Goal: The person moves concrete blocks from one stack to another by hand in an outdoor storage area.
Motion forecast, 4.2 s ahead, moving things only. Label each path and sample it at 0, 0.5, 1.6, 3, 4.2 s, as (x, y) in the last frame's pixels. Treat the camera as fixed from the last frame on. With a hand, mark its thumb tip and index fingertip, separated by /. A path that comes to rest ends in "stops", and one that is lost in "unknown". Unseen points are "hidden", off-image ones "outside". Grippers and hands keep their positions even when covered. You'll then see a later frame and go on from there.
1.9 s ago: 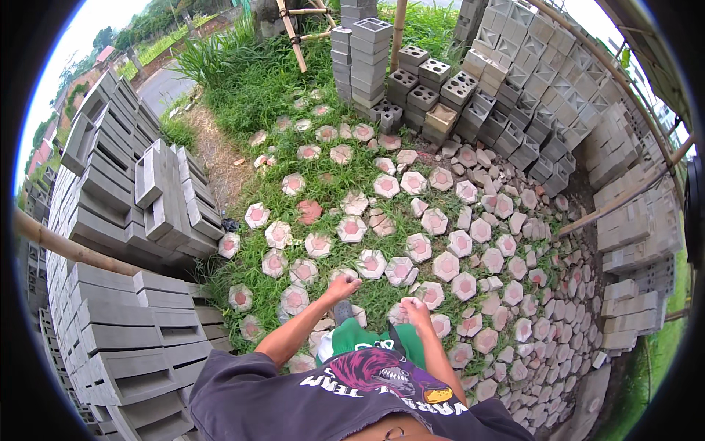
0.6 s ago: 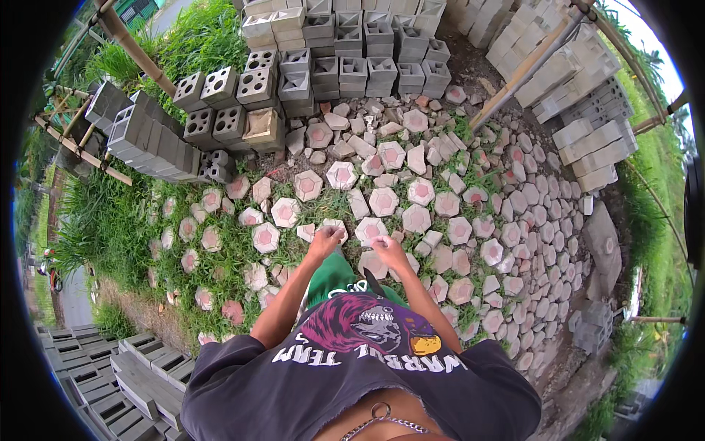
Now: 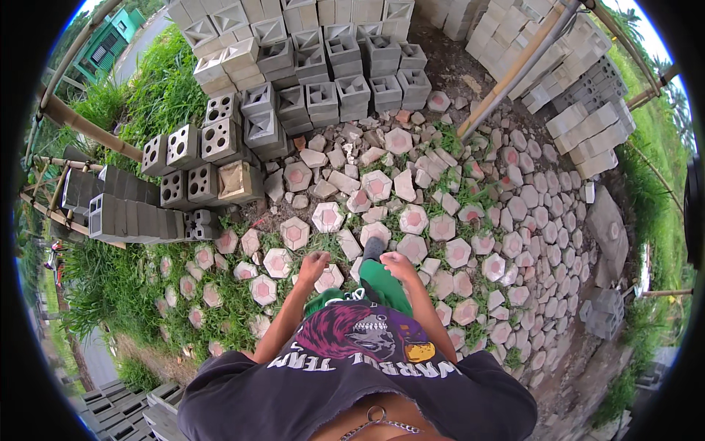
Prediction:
square gray concrete ventilation block: (382, 49) (382, 49) (382, 49) (389, 39) (403, 139)
left hand: (329, 254)/(329, 259) (342, 174)/(339, 181) (366, 112)/(363, 121) (377, 42)/(371, 48) (410, 170)/(408, 181)
right hand: (380, 258)/(381, 259) (390, 170)/(390, 174) (376, 104)/(379, 109) (397, 43)/(403, 46) (401, 129)/(382, 123)

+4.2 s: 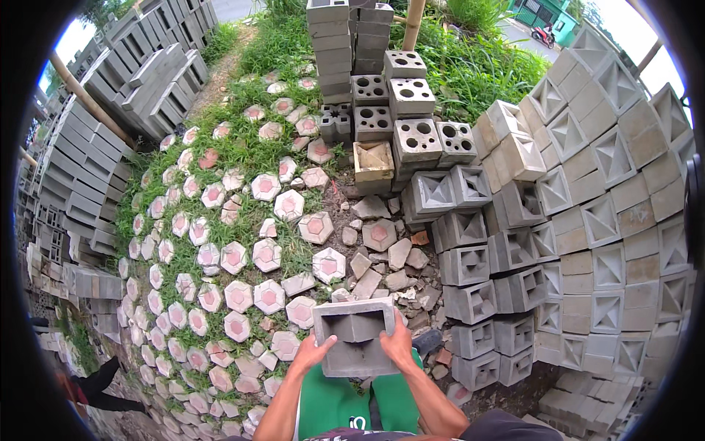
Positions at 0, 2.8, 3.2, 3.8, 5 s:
square gray concrete ventilation block: (356, 337) (84, 250) (73, 250) (66, 273) (54, 313)
right hand: (385, 334)/(398, 310) (81, 232)/(91, 243) (76, 236)/(86, 247) (66, 252)/(74, 262) (59, 301)/(67, 305)

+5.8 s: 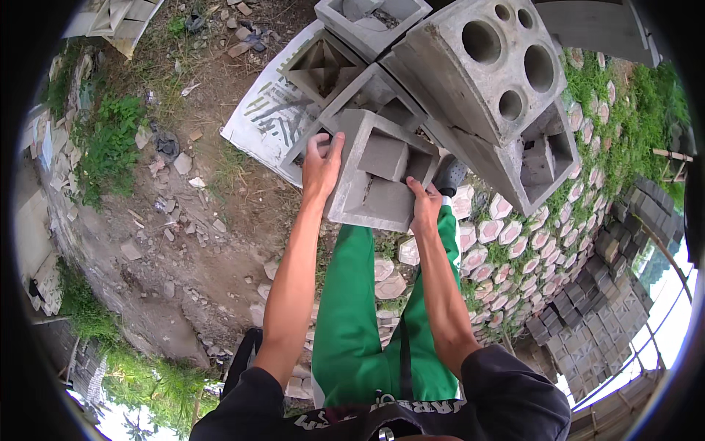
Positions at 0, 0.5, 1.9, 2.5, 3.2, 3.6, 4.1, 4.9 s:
square gray concrete ventilation block: (381, 172) (375, 123) (419, 127) hidden hidden hidden hidden hidden
left hand: (340, 134)/(325, 137) (352, 77)/(319, 73) (455, 270)/(453, 258) (618, 238)/(618, 229) (646, 247)/(641, 239) (637, 265)/(633, 259) (631, 284)/(632, 281) (627, 295)/(623, 295)
right hand: (410, 180)/(410, 179) (394, 145)/(401, 141) (515, 249)/(501, 237) (608, 260)/(601, 246) (619, 280)/(613, 269) (614, 289)/(610, 280) (614, 302)/(613, 299) (613, 298)/(612, 296)

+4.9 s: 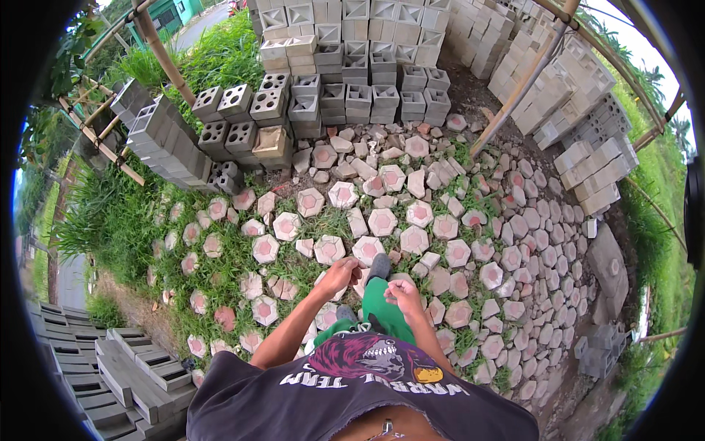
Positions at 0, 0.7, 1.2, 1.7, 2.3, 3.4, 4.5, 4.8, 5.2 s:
square gray concrete ventilation block: (382, 55) (382, 55) (382, 55) (382, 55) (382, 55) (391, 69) (423, 96) (423, 84) (429, 88)
left hand: (354, 262)/(363, 269) (357, 159)/(362, 156) (378, 111)/(383, 107) (374, 90)/(376, 87) (381, 67)/(376, 69) (381, 70)/(378, 73) (406, 106)/(415, 107) (413, 96)/(415, 94) (445, 102)/(436, 102)
right hand: (392, 284)/(389, 286) (401, 139)/(402, 153) (407, 113)/(404, 120) (393, 84)/(392, 88) (407, 66)/(407, 71) (401, 66)/(404, 67) (432, 82)/(430, 83) (409, 56)/(409, 71) (405, 71)/(410, 83)

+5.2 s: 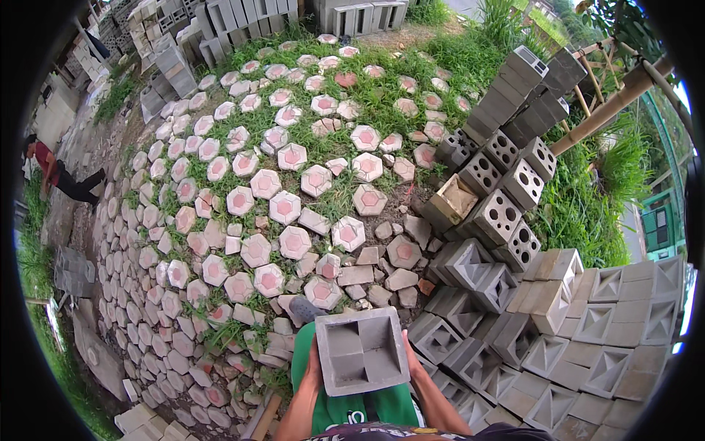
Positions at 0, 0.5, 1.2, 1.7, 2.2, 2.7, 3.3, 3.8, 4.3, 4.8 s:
square gray concrete ventilation block: (362, 352) (262, 321) (177, 198) (157, 138) (134, 99) (133, 79) (127, 64) (120, 54) (130, 42) (153, 35)
left hand: (314, 336)/(332, 333) (221, 319)/(243, 310) (146, 230)/(163, 217) (135, 164)/(149, 156) (122, 116)/(134, 114) (120, 102)/(131, 99) (116, 87)/(125, 86) (114, 72)/(122, 71) (126, 61)/(133, 63) (150, 56)/(158, 56)
right hand: (405, 329)/(387, 330) (291, 283)/(287, 293) (201, 159)/(201, 178) (184, 109)/(182, 130) (161, 78)/(160, 93) (153, 63)/(153, 78) (144, 52)/(145, 65) (139, 45)/(139, 56) (148, 37)/(149, 46) (166, 37)/(169, 39)

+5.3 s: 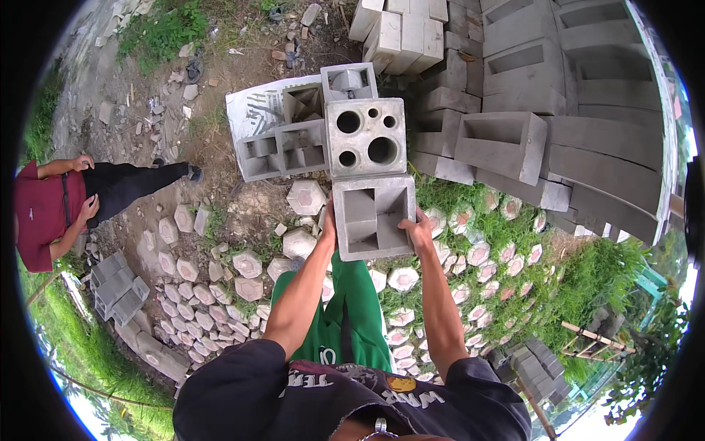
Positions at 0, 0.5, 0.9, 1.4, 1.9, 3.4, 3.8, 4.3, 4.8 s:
left hand: (331, 195)/(349, 197) (326, 208)/(340, 204) (349, 275)/(351, 273) (444, 318)/(442, 311) (475, 351)/(479, 344) (488, 401)/(481, 397) (467, 419)/(463, 413) (458, 424)/(460, 422) (445, 429)/(444, 427)
right hand: (402, 223)/(405, 203) (387, 220)/(405, 214) (360, 295)/(363, 285) (441, 337)/(438, 326) (465, 357)/(458, 356) (468, 403)/(467, 401) (453, 416)/(453, 412) (449, 424)/(448, 423) (432, 433)/(431, 432)

